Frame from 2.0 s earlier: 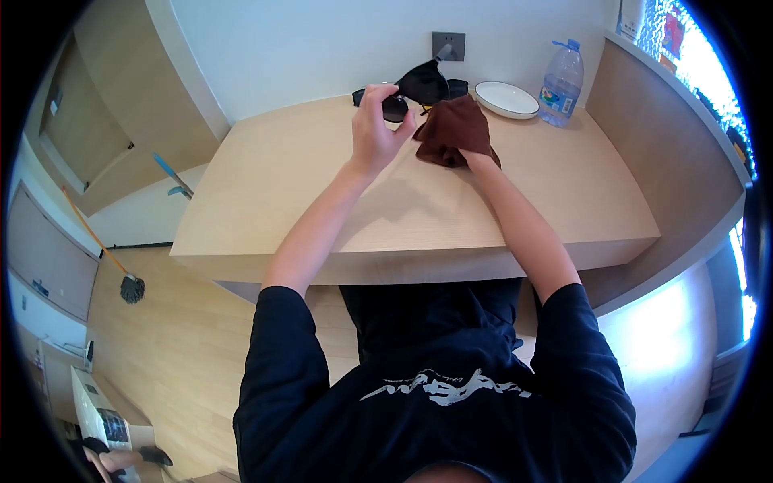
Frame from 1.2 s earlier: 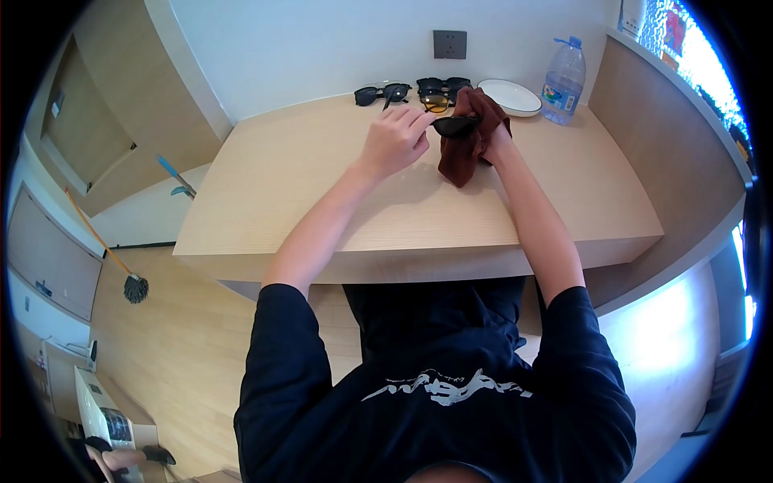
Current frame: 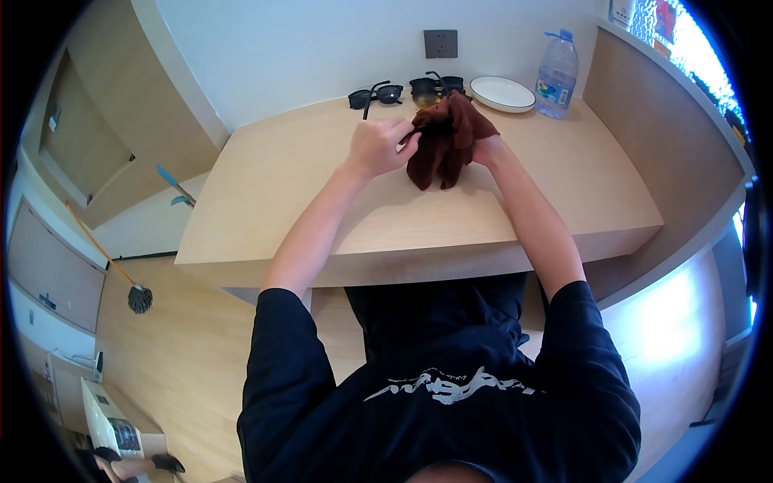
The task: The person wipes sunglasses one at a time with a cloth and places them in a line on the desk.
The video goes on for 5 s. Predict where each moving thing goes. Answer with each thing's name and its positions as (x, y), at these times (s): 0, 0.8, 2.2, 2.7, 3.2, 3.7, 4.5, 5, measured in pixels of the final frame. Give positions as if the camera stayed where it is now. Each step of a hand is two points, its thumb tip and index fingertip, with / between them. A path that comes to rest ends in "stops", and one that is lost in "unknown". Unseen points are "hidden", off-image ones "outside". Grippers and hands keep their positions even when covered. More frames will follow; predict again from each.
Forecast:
black sunglasses: (415, 132) (444, 155) (437, 128) (430, 127) stops
brown cleaning cloth: (448, 140) (461, 132) (464, 119) (454, 125) stops
left hand: (415, 134)/(406, 137) (433, 156)/(422, 157) (432, 125)/(437, 140) (429, 131)/(428, 142) (422, 126)/(427, 141) stops
right hand: (455, 95)/(438, 104) (469, 88)/(459, 94) (456, 89)/(440, 87) (433, 105)/(428, 104) (429, 112)/(426, 117) (441, 113)/(448, 107) (437, 120)/(437, 115) (434, 130)/(440, 116)

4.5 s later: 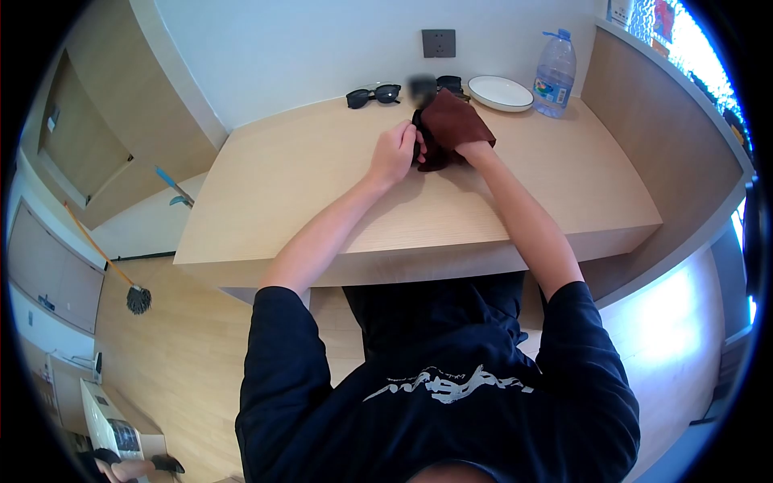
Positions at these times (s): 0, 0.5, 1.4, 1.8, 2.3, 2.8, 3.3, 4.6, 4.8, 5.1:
black sunglasses: (418, 126) (423, 127) (424, 126) (419, 121) (418, 121) (406, 112) (418, 114) (419, 117) (423, 117) (417, 116)
left hand: (413, 127)/(421, 141) (416, 128)/(424, 142) (417, 127)/(423, 143) (414, 125)/(420, 139) (412, 126)/(417, 141) (397, 112)/(407, 129) (411, 119)/(418, 134) (413, 124)/(420, 138) (415, 122)/(423, 137) (410, 119)/(420, 134)
right hand: (435, 119)/(434, 114) (432, 129)/(437, 115) (437, 104)/(433, 111) (429, 123)/(431, 125) (433, 133)/(436, 129) (441, 124)/(441, 123) (432, 136)/(435, 135) (428, 155)/(431, 142) (428, 145)/(435, 135) (427, 145)/(436, 138)

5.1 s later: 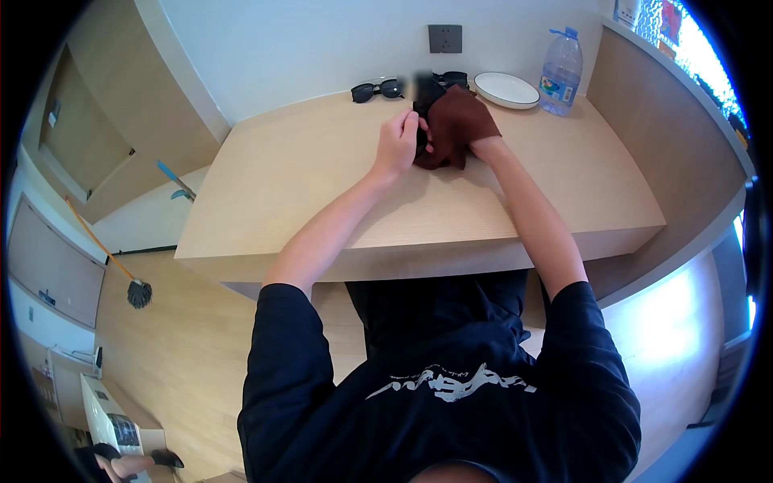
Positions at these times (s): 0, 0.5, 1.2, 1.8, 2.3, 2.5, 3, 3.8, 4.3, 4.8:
black sunglasses: (423, 111) (421, 110) (424, 94) (424, 95) (424, 96) (419, 95) (415, 101) (411, 100) (418, 98) (417, 97)
brown cleaning cloth: (458, 123) (460, 124) (443, 135) (440, 139) (440, 137) (437, 139) (439, 137) (433, 147) stops
left hand: (416, 113)/(426, 129) (412, 107)/(424, 122) (420, 107)/(435, 102) (415, 102)/(431, 101) (417, 103)/(430, 108) (413, 101)/(428, 107) (409, 97)/(425, 110) (404, 96)/(421, 101) (411, 99)/(431, 101) (409, 98)/(428, 102)
right hand: (433, 140)/(443, 134) (434, 127)/(437, 124) (419, 133)/(422, 120) (415, 142)/(411, 129) (417, 130)/(414, 122) (412, 133)/(408, 125) (420, 120)/(414, 124) (411, 152)/(414, 141) (414, 136)/(411, 128) (414, 160)/(417, 147)

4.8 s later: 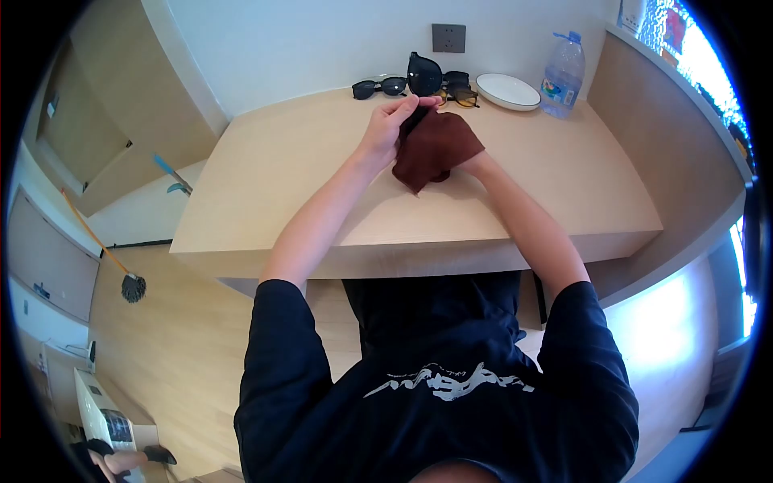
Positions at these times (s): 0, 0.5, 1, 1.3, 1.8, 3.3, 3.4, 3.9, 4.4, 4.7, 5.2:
black sunglasses: (422, 95) (403, 92) (398, 92) (411, 95) (420, 99) (436, 120) (438, 126) (458, 148) (465, 162) (469, 171) (441, 135)
brown cleaning cloth: (436, 146) (430, 151) (453, 136) (465, 133) (473, 132) (473, 127) (473, 128) (483, 125) (483, 132) (490, 132) (488, 114)
left hand: (413, 96)/(433, 101) (390, 86)/(403, 98) (385, 85)/(395, 97) (397, 87)/(407, 102) (410, 93)/(418, 110) (430, 123)/(423, 124) (432, 126)/(425, 128) (445, 148)/(437, 149) (451, 159)/(444, 159) (454, 164)/(448, 165) (431, 136)/(428, 135)
right hand: (416, 159)/(419, 145) (403, 153)/(411, 146) (427, 145)/(444, 146) (438, 143)/(451, 138) (451, 130)/(463, 127) (462, 99)/(456, 100) (455, 117)/(451, 107) (476, 97)/(473, 96) (480, 98)/(470, 106) (485, 101)/(484, 103) (490, 85)/(479, 90)

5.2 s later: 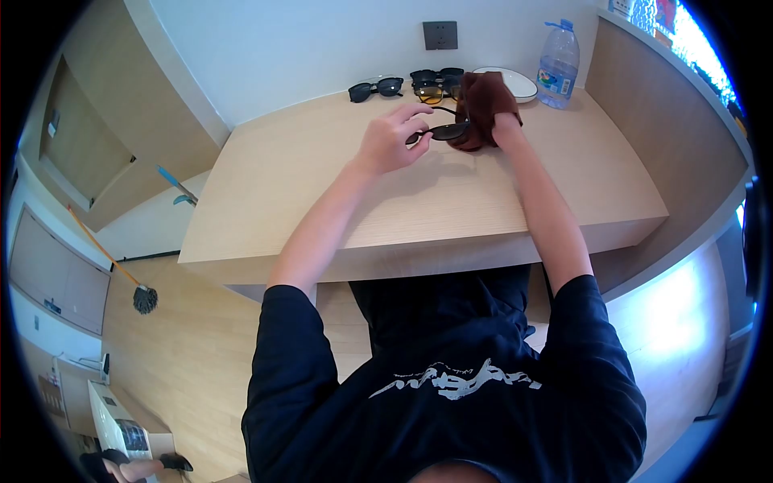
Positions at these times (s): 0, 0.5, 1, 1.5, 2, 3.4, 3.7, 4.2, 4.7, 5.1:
black sunglasses: (436, 133) (439, 125) (439, 125) (438, 125) (438, 115) (437, 120) (440, 125) (442, 119) (429, 106) (453, 106)
brown cleaning cloth: (484, 109) (469, 114) (468, 115) (467, 116) (467, 117) (480, 127) (481, 128) (481, 126) (521, 118) (530, 121)
left hand: (426, 134)/(423, 133) (430, 131)/(426, 128) (431, 128)/(427, 123) (432, 131)/(425, 127) (430, 126)/(424, 122) (424, 135)/(414, 110) (424, 144)/(420, 118) (427, 139)/(425, 109) (420, 127)/(409, 100) (439, 118)/(431, 96)
right hand: (484, 79)/(473, 85) (456, 89)/(447, 98) (453, 93)/(440, 101) (455, 84)/(435, 106) (452, 102)/(447, 98) (470, 128)/(462, 118) (474, 128)/(463, 116) (476, 127)/(467, 115) (517, 105)/(515, 99) (525, 105)/(525, 107)

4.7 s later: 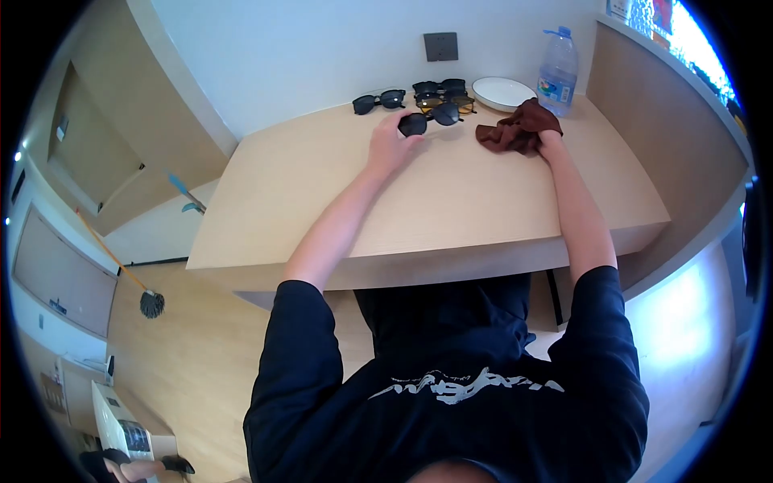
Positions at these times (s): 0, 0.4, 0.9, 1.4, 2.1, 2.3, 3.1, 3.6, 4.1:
black sunglasses: (429, 118) (454, 117) stops
brown cleaning cloth: (521, 128) (530, 130) (528, 132) (527, 131) (503, 122) (460, 111) (437, 142) (437, 143) (430, 155)
black sunglasses: (378, 101) (378, 101) (378, 101) (378, 101) (379, 115) (375, 126) (391, 125) (383, 120) (349, 109)
left hand: (421, 139)/(410, 113) (440, 130)/(432, 108) (443, 127)/(432, 106) (398, 109)/(387, 89) (380, 128)/(377, 112) (375, 139)/(371, 124) (386, 133)/(390, 117) (376, 128)/(382, 114) (341, 114)/(349, 104)
right hand: (516, 115)/(515, 109) (525, 114)/(525, 116) (523, 114)/(522, 118) (522, 113)/(521, 117) (491, 107)/(489, 101) (450, 93)/(453, 87) (425, 113)/(414, 118) (425, 125)/(426, 120) (432, 187)/(424, 163)

